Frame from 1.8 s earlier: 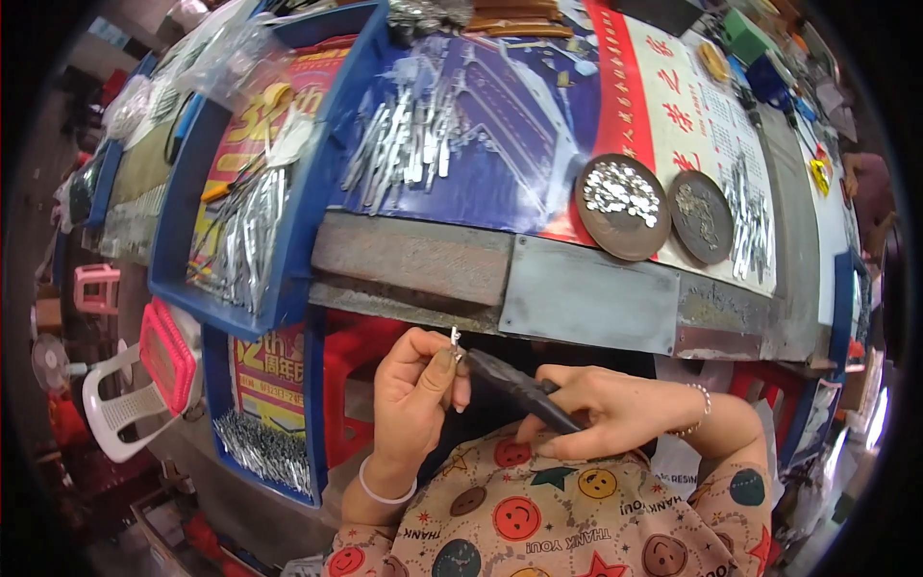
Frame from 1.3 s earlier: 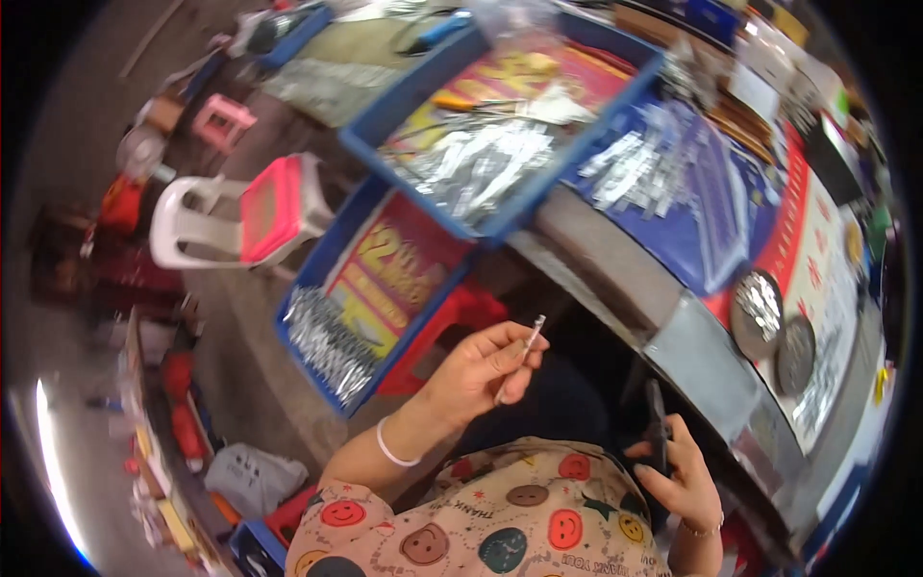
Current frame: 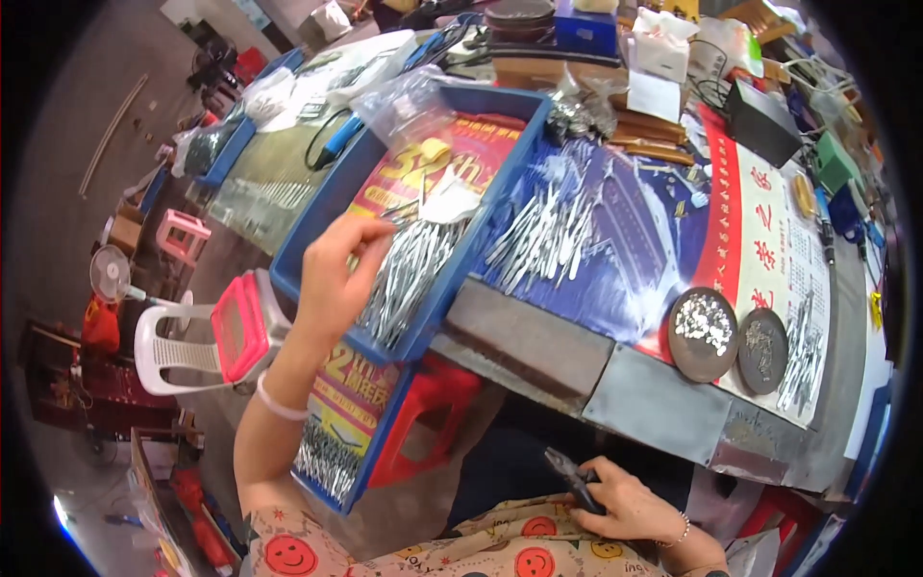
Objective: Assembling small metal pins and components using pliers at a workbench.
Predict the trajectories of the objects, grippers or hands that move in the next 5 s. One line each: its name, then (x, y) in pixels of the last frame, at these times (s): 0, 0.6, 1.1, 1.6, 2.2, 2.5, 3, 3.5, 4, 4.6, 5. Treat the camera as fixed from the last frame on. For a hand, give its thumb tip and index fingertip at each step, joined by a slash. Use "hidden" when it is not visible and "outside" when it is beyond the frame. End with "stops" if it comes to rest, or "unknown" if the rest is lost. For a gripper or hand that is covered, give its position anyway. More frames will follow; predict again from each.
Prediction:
dark metal pliers: (574, 480) (573, 462) (568, 472) (550, 506) (559, 523) (559, 521) (632, 497) (649, 474) (638, 480) (654, 431) (698, 465)
slim silver metal piece: hidden hidden hidden hidden hidden hidden hidden hidden (570, 202) (596, 372) (592, 383)
round yellow cracker: hidden hidden (419, 122) outside hidden hidden hidden hidden hidden hidden hidden
left hand: (378, 240)/(381, 229) (422, 155)/(420, 147) (404, 127)/(403, 121) outside outside outside (619, 494)/(639, 472) (574, 234)/(559, 223) (573, 217)/(559, 219) (592, 378)/(590, 366) (589, 385)/(589, 371)
right hand: (578, 518)/(582, 503) (582, 494)/(583, 483) (573, 511)/(582, 497) (564, 544)/(574, 523) (569, 560)/(578, 538) (568, 556)/(585, 539) (609, 547)/(600, 533) (633, 514)/(626, 500) (623, 519)/(617, 503) (630, 469)/(645, 457) (639, 463)/(662, 446)

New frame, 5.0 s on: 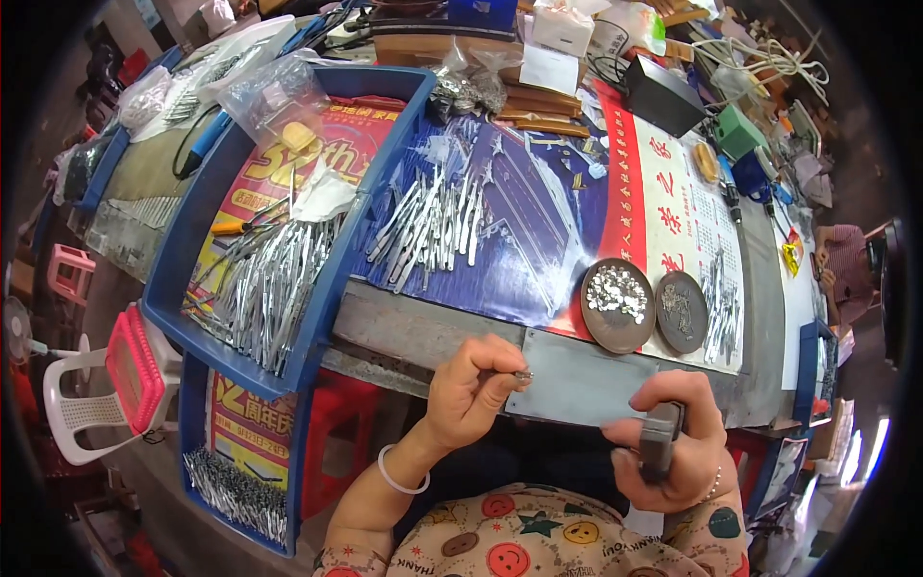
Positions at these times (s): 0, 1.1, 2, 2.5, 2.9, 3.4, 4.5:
dark metal pliers: (659, 440) (617, 401) (554, 487) (547, 484) (541, 490) (533, 476) (529, 480)
slim silver metal piece: (521, 376) (506, 379) (509, 473) (507, 462) (501, 455) (495, 453) (486, 452)
left hand: (517, 379)/(515, 365) (501, 387)/(500, 378) (501, 469)/(511, 476) (500, 465)/(503, 470) (497, 460)/(496, 464) (488, 458)/(489, 463) (481, 455)/(481, 461)
right hand: (593, 450)/(615, 429) (606, 449)/(616, 428) (578, 522)/(578, 495) (579, 517)/(577, 490) (569, 537)/(564, 515) (560, 518)/(562, 488) (554, 524)/(554, 494)

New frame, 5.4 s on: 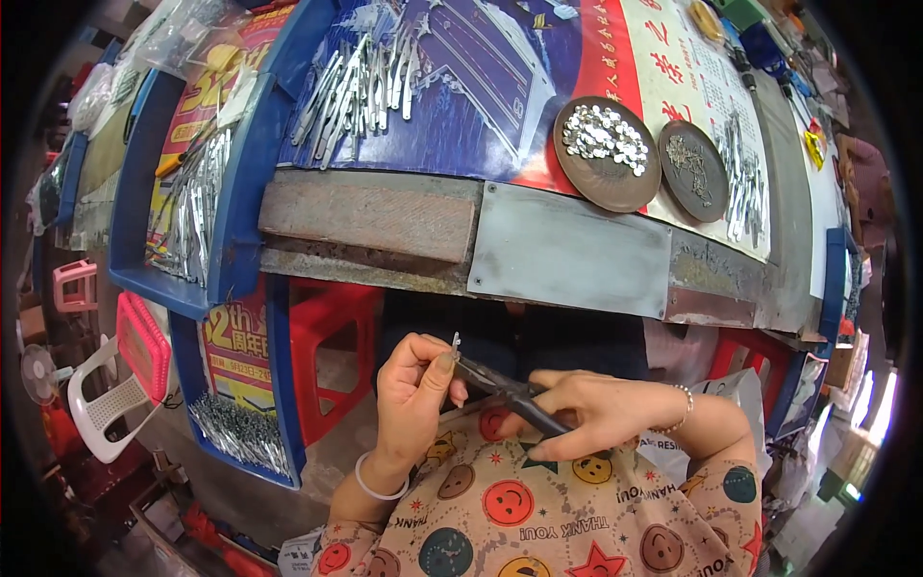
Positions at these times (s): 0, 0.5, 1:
dark metal pliers: (512, 394) (526, 385) (489, 391)
slim silver metal piece: (456, 349) (382, 374) hidden
left hand: (447, 354)/(448, 361) (363, 382)/(387, 374) (230, 446)/(227, 442)
right hand: (542, 452)/(531, 429) (550, 433)/(545, 410) (513, 433)/(515, 412)

